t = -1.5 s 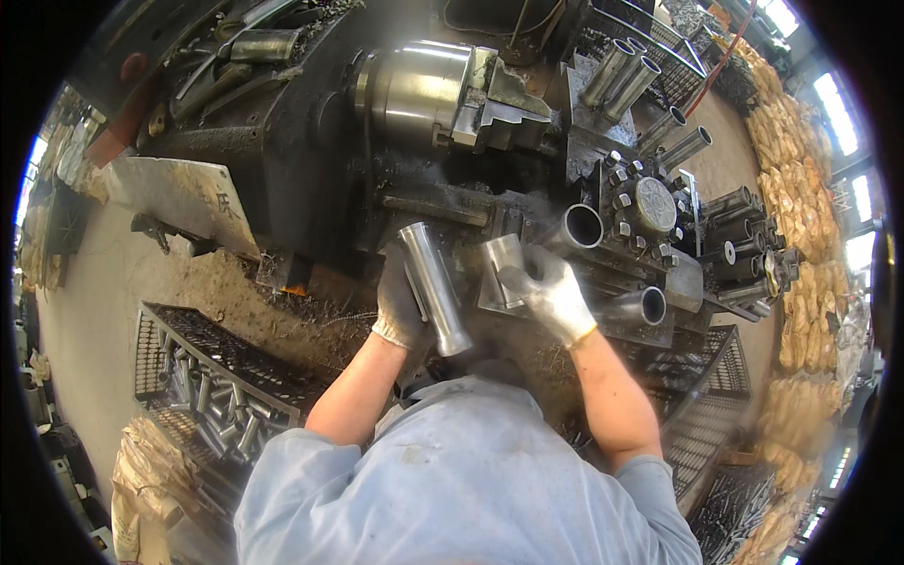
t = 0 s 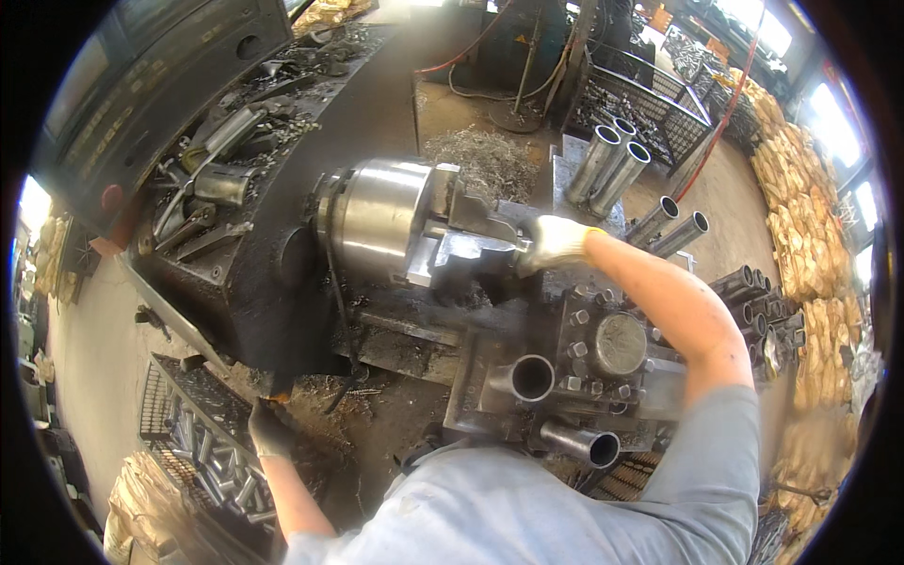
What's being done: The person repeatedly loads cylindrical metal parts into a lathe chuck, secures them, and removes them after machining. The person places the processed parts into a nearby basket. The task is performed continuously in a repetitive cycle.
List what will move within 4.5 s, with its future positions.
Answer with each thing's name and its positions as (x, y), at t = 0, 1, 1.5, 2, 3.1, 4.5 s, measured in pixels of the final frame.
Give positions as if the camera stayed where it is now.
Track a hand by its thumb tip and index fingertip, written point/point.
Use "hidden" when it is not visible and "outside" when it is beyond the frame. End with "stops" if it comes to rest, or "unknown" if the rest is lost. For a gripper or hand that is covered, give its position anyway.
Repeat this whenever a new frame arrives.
flared steel tube: (579, 444) (579, 444) (562, 458) outside outside outside
left hand: (255, 395)/(268, 405) (221, 299)/(201, 271) (406, 517)/(397, 506) outside outside unknown
right hand: (525, 273)/(525, 240) (640, 446)/(650, 422) (548, 440)/(550, 433) outside outside unknown

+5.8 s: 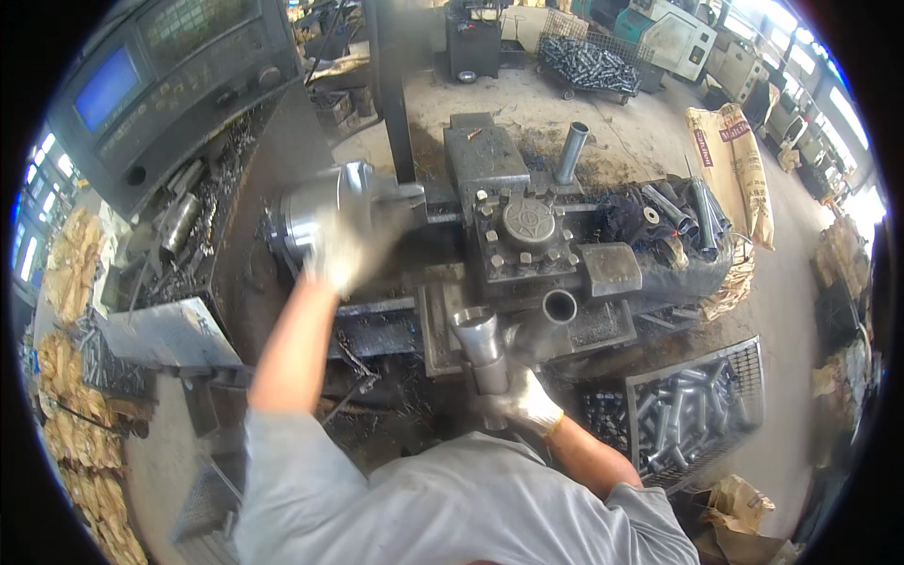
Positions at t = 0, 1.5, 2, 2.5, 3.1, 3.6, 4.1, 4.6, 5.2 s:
flared steel tube: (547, 316) (429, 369) (392, 324) (441, 175) (444, 206) (435, 201) (435, 201) hidden hidden
steel half sleeve: (490, 376) (457, 338) (418, 313) (454, 170) hidden hidden hidden hidden hidden
left hand: (402, 215)/(391, 185) (415, 334)/(439, 338) (356, 301)/(391, 295) (351, 348)/(356, 340) (265, 425)/(276, 419) (253, 408)/(238, 412) (246, 134)/(220, 99) (426, 496)/(417, 497) outside
right hand: (466, 403)/(471, 360) (452, 367)/(446, 334) (417, 326)/(429, 306) (485, 176)/(467, 151) (472, 222)/(472, 209) (510, 217)/(495, 195) (499, 377)/(491, 362) (442, 428)/(426, 420) outside

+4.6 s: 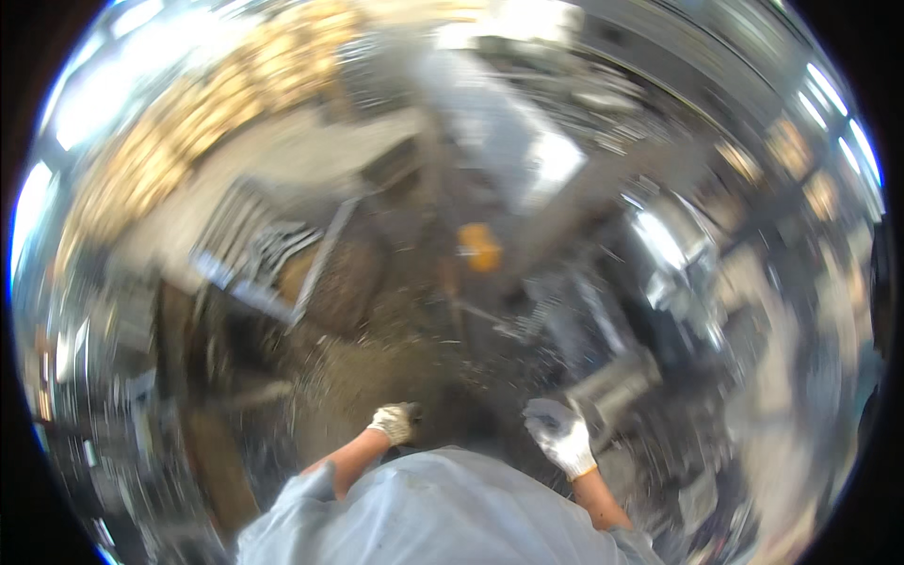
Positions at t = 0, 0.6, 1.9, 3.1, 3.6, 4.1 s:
flared steel tube: hidden (142, 516) (142, 516) (128, 501) (201, 538) (191, 500)
steel half sleeve: hidden hidden hidden (127, 486) (204, 531) (208, 526)
left hand: (425, 424)/(418, 415) outside/(303, 564) (378, 545)/(384, 548) (158, 561)/outside (194, 534)/(204, 529) (217, 562)/(219, 542)
right hand: (529, 423)/(529, 405) (265, 462)/(258, 454) (103, 498)/(102, 498) (124, 472)/(118, 471) (207, 536)/(215, 528) (209, 507)/(202, 502)

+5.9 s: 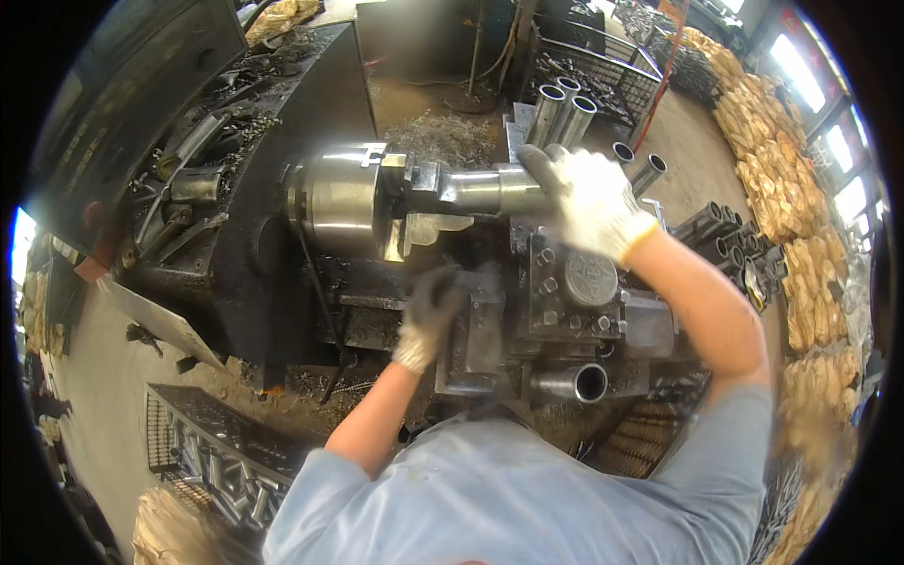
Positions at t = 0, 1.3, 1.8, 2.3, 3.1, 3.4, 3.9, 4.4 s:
flared steel tube: (569, 383) (569, 383) (569, 383) (558, 376) outside outside outside outside
left hand: (457, 295)/(447, 274) (173, 287)/(149, 270) (286, 328)/(274, 308) (429, 490)/(417, 480) outside outside outside outside
right hand: (545, 204)/(530, 154) (658, 287)/(661, 265) (622, 387)/(627, 368) (543, 380)/(544, 375) outside outside unknown

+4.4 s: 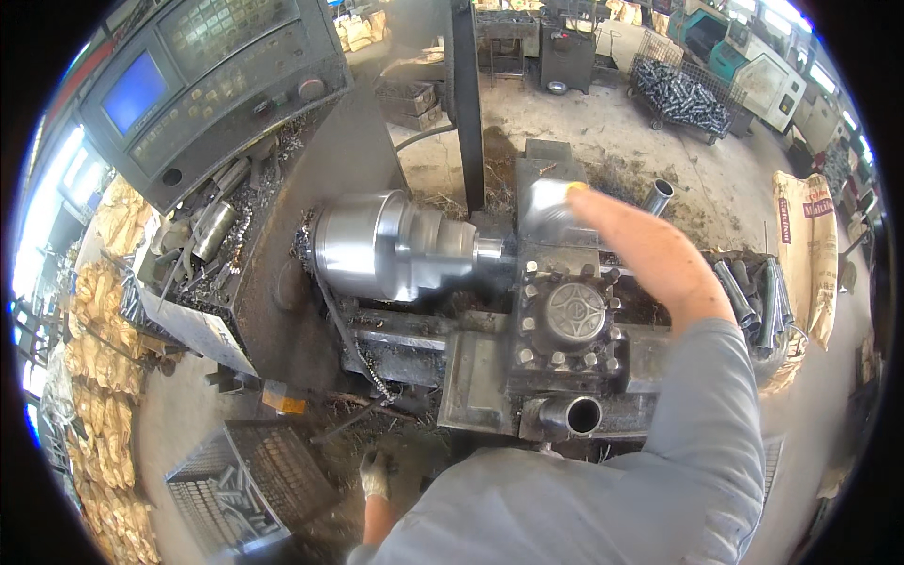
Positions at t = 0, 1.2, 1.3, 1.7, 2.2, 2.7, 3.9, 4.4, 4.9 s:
flared steel tube: (569, 415) (569, 415) (569, 415) (569, 415) (569, 415) (569, 415) (569, 415) (569, 415) (408, 398)
flared steel tube: (487, 250) (487, 250) (487, 250) (487, 250) (487, 250) (490, 250) (504, 423) hidden hidden
steel half sleeve: hidden hidden hidden hidden hidden hidden (452, 406) (431, 426) (408, 402)
left hand: (379, 451)/(380, 449) (375, 433)/(377, 436) (373, 421)/(369, 419) (386, 263)/(367, 206) (379, 229)/(369, 182) (383, 227)/(372, 187) (443, 380)/(462, 383) (418, 393)/(446, 392) (416, 373)/(437, 381)
right hand: (536, 230)/(538, 233) (557, 260)/(555, 260) (540, 266)/(539, 270) (592, 189)/(595, 193) (593, 244)/(592, 238) (507, 272)/(510, 269) (492, 460)/(505, 433) (653, 456)/(677, 439) (481, 403)/(498, 378)

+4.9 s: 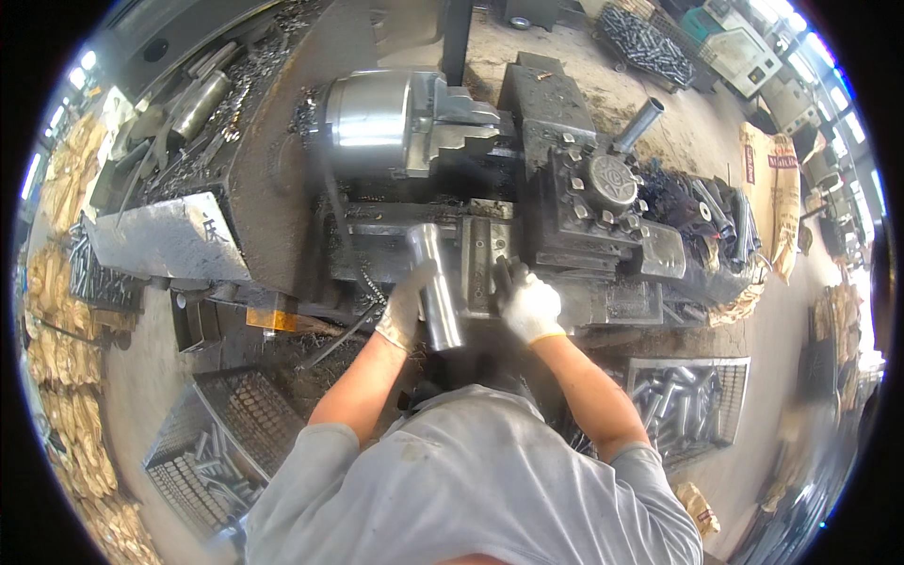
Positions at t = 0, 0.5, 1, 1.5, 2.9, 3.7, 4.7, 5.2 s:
flared steel tube: (434, 287) (483, 143) (507, 134) (479, 129) hidden hidden hidden hidden
steel half sleeve: (504, 281) (507, 164) hidden hidden hidden hidden hidden hidden
steel half sleeve: (422, 299) (485, 183) hidden hidden hidden hidden hidden hidden
left hand: (432, 264)/(453, 272) (432, 193)/(422, 147) (274, 353)/(288, 346) (269, 346)/(278, 344) outside outside (207, 501)/(201, 492) (206, 500)/(200, 492)
right hand: (494, 297)/(510, 270) (493, 208)/(495, 142) (528, 165)/(517, 141) (506, 144)/(490, 117) (397, 442)/(389, 439) (345, 534)/(343, 528) (222, 482)/(217, 482) (215, 470)/(214, 465)

